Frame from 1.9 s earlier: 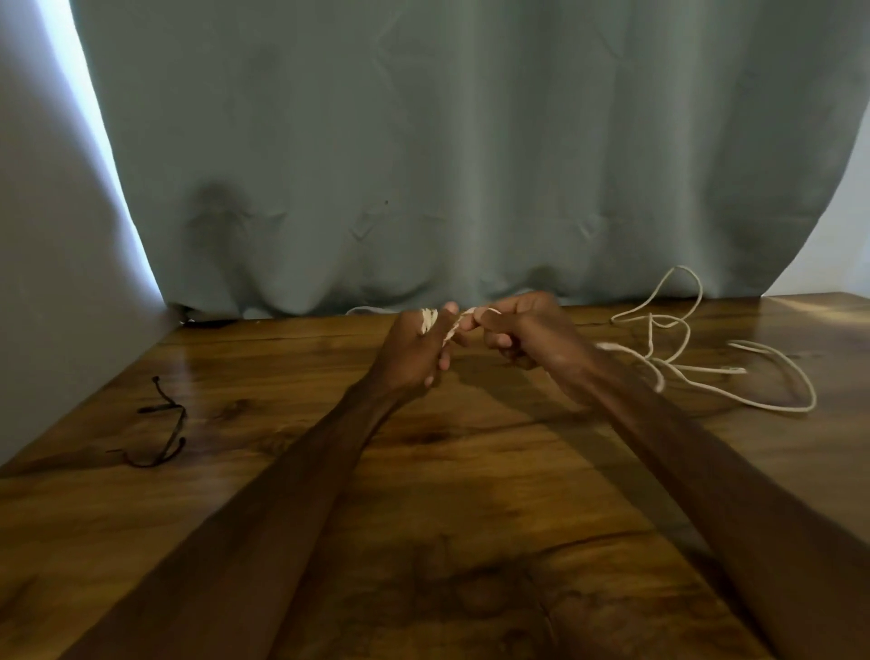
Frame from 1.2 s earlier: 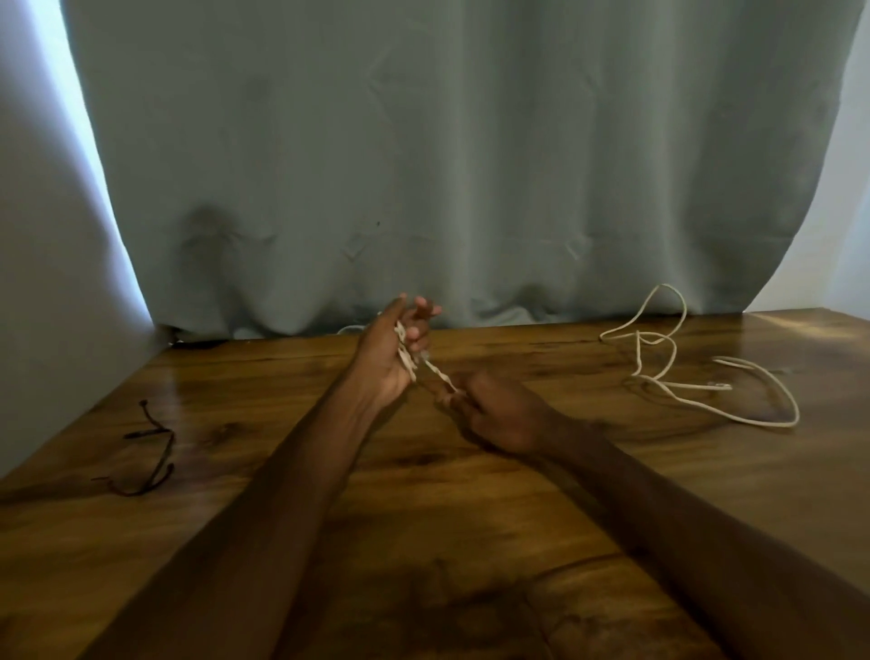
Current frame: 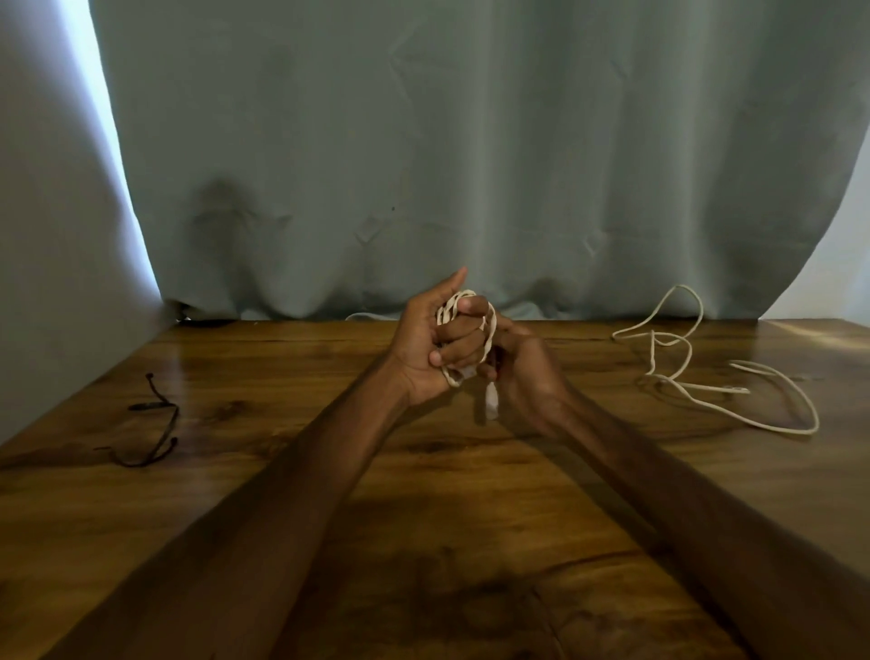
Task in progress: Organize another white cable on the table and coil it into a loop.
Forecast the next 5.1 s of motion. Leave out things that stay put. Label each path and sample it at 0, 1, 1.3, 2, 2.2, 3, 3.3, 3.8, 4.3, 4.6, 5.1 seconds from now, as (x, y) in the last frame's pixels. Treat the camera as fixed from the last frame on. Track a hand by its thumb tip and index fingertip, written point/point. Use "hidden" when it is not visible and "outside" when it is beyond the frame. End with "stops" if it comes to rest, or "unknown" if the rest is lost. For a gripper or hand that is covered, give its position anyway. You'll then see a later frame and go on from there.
twisted white cable: (469, 327) (466, 352) (471, 343) (402, 380) (395, 353) (411, 359) (407, 357) (395, 348) (379, 351) (367, 371) (379, 376)
left hand: (471, 272)/(472, 310) (424, 311)/(448, 328) (418, 290)/(457, 325) (376, 304)/(396, 336) (344, 304)/(356, 326) (367, 304)/(378, 341) (363, 306)/(375, 338) (343, 290)/(359, 320) (338, 304)/(357, 325) (344, 342)/(354, 351) (379, 293)/(373, 342)
right hand: (484, 330)/(455, 320) (485, 311)/(452, 352) (492, 306)/(457, 347) (395, 304)/(385, 347) (395, 313)/(390, 341) (421, 350)/(411, 344) (423, 344)/(410, 343) (381, 373)/(364, 378) (377, 380)/(356, 363) (377, 407)/(349, 385) (379, 363)/(363, 370)

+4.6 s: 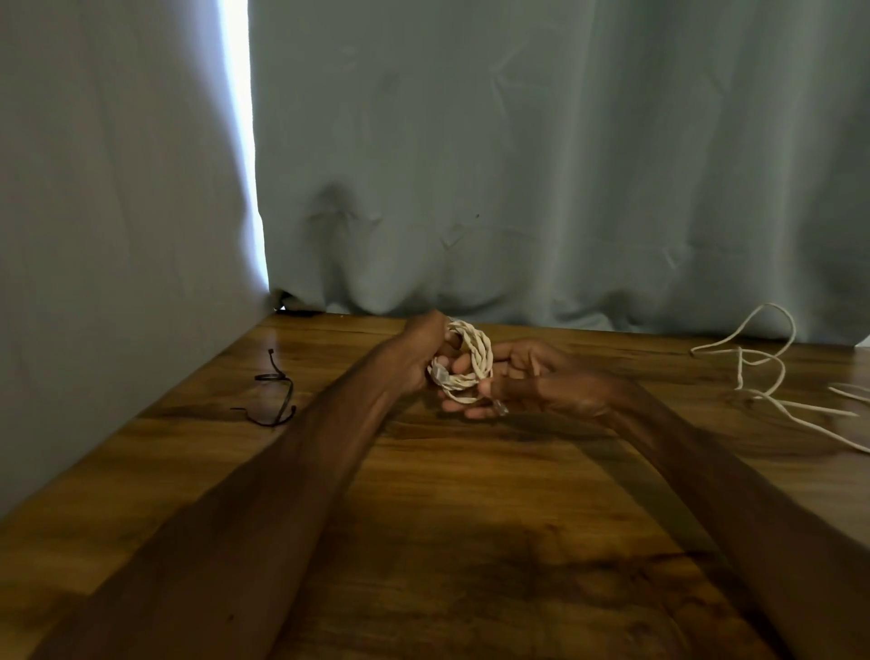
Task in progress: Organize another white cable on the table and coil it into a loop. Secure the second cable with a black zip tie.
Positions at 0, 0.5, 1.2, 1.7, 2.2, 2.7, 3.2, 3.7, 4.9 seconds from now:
twisted white cable: (465, 361) (474, 366) (440, 346) (310, 278) (301, 279) (325, 291) (476, 346) (455, 333) (458, 324)
black zip tie: (285, 380) (285, 380) (285, 380) (285, 380) (265, 371) (354, 342) (478, 332) (460, 342) (466, 340)
left hand: (439, 334)/(453, 342) (477, 290)/(469, 335) (441, 294)/(428, 331) (290, 234)/(296, 276) (275, 242)/(287, 278) (304, 256)/(313, 291) (480, 291)/(486, 330) (447, 289)/(455, 323) (430, 278)/(447, 314)
right hand: (479, 393)/(450, 372) (477, 353)/(460, 359) (448, 326)/(433, 327) (306, 374)/(301, 373) (278, 373)/(281, 383) (367, 343)/(359, 337) (478, 330)/(487, 327) (475, 340)/(454, 331) (468, 343)/(469, 351)

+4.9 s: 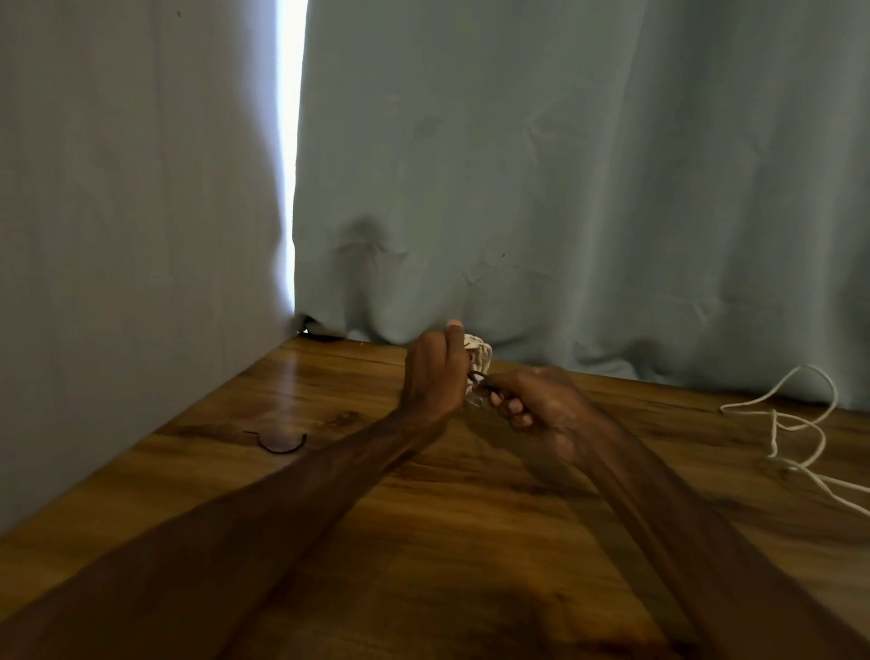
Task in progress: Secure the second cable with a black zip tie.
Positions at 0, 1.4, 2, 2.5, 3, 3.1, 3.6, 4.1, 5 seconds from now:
twisted white cable: (476, 365) (472, 365) (462, 356) (466, 394) (520, 411) (518, 407) (501, 398) (501, 402) (483, 397)
black zip tie: (483, 382) (474, 372) (453, 320) (511, 324) (550, 354) (534, 352) (509, 323) (494, 341) (472, 344)
left hand: (451, 317)/(465, 353) (455, 318)/(460, 322) (444, 318)/(451, 326) (460, 338)/(469, 343) (520, 349)/(532, 364) (518, 344)/(528, 361) (492, 338)/(507, 350) (492, 338)/(507, 354) (457, 339)/(470, 363)
right hand: (484, 386)/(484, 394) (478, 376)/(466, 380) (473, 390)/(451, 383) (552, 305)/(544, 303) (570, 324)/(578, 323) (555, 333)/(556, 327) (530, 353)/(523, 344) (510, 363)/(503, 357) (489, 405)/(481, 361)

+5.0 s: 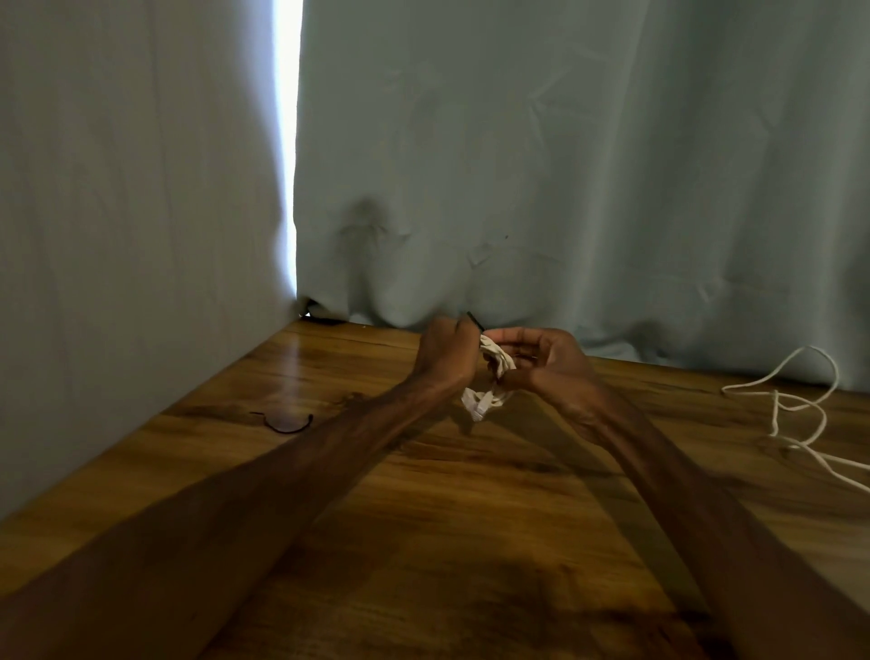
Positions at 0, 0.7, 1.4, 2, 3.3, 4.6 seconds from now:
twisted white cable: (488, 377) (486, 376) (491, 375) (488, 376) (524, 409) (506, 392)
black zip tie: (477, 324) (483, 327) (488, 328) (483, 330) (529, 315) (510, 338)
left hand: (462, 320)/(474, 343) (473, 315)/(483, 333) (481, 316)/(488, 311) (460, 313)/(485, 329) (517, 343)/(510, 378) (499, 317)/(487, 357)
right hand: (494, 385)/(485, 342) (490, 356)/(487, 335) (498, 357)/(492, 334) (493, 359)/(490, 337) (553, 274)/(554, 279) (520, 309)/(521, 325)

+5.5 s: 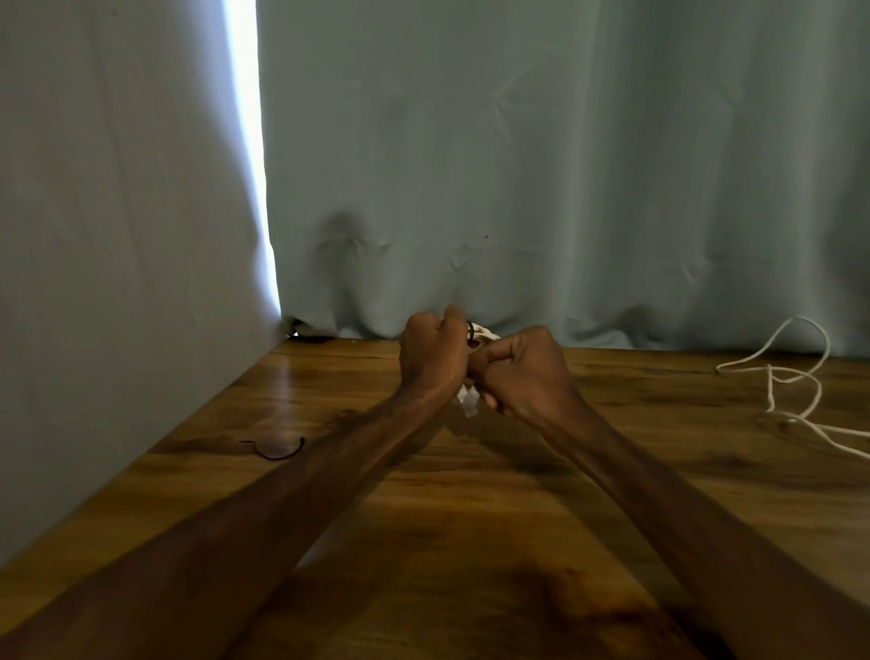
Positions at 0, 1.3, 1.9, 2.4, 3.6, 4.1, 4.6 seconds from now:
twisted white cable: (477, 362) (489, 382) (494, 374) (490, 373) (487, 368) (489, 367) (494, 374)
black zip tie: (470, 332) (496, 329) (505, 328) (493, 342) (499, 342) (504, 350) (507, 358)
left hand: (449, 313)/(462, 345) (477, 319)/(480, 345) (484, 313)/(496, 330) (478, 321)/(489, 342) (487, 316)/(497, 341) (494, 324)/(499, 345) (502, 335)/(501, 356)
right hand: (471, 361)/(465, 381) (504, 317)/(500, 313) (511, 311)/(512, 308) (499, 323)/(502, 329) (510, 317)/(510, 328) (509, 327)/(505, 324) (516, 338)/(509, 333)

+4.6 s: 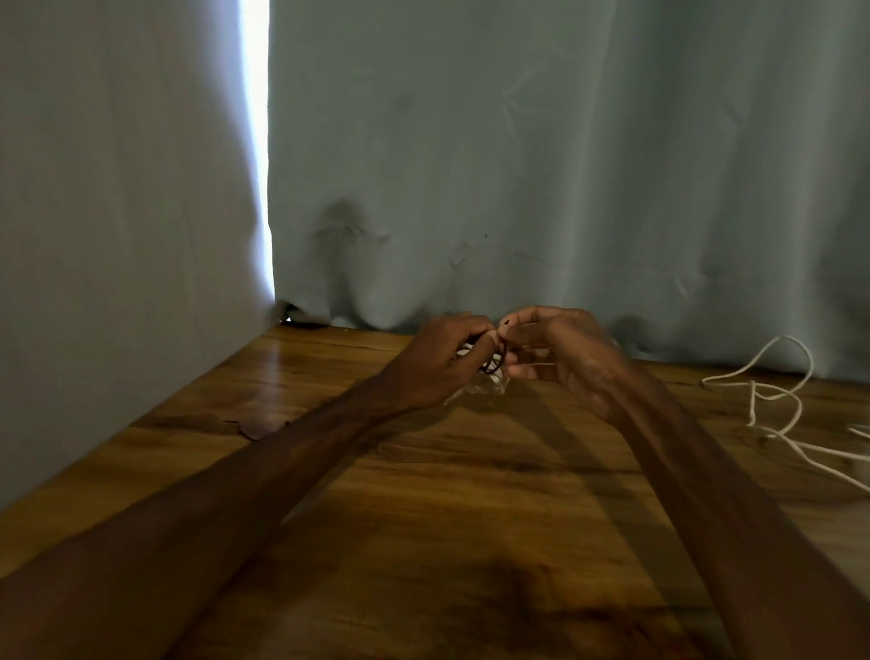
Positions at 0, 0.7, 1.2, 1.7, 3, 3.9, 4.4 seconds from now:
twisted white cable: (483, 370) (495, 391) (508, 402) (507, 409) (500, 401) (495, 410) (493, 409)
black zip tie: (496, 355) (515, 340) (522, 351) (515, 346) (525, 330) (509, 342) (506, 340)
left hand: (493, 332)/(491, 352) (509, 332)/(510, 373) (510, 359)/(513, 390) (507, 360)/(509, 391) (519, 352)/(529, 371) (510, 368)/(518, 388) (505, 369)/(516, 382)
right hand: (506, 336)/(500, 331) (536, 329)/(523, 332) (543, 330)/(532, 329) (528, 309)/(520, 309) (542, 308)/(534, 307) (518, 319)/(518, 307) (511, 335)/(508, 328)

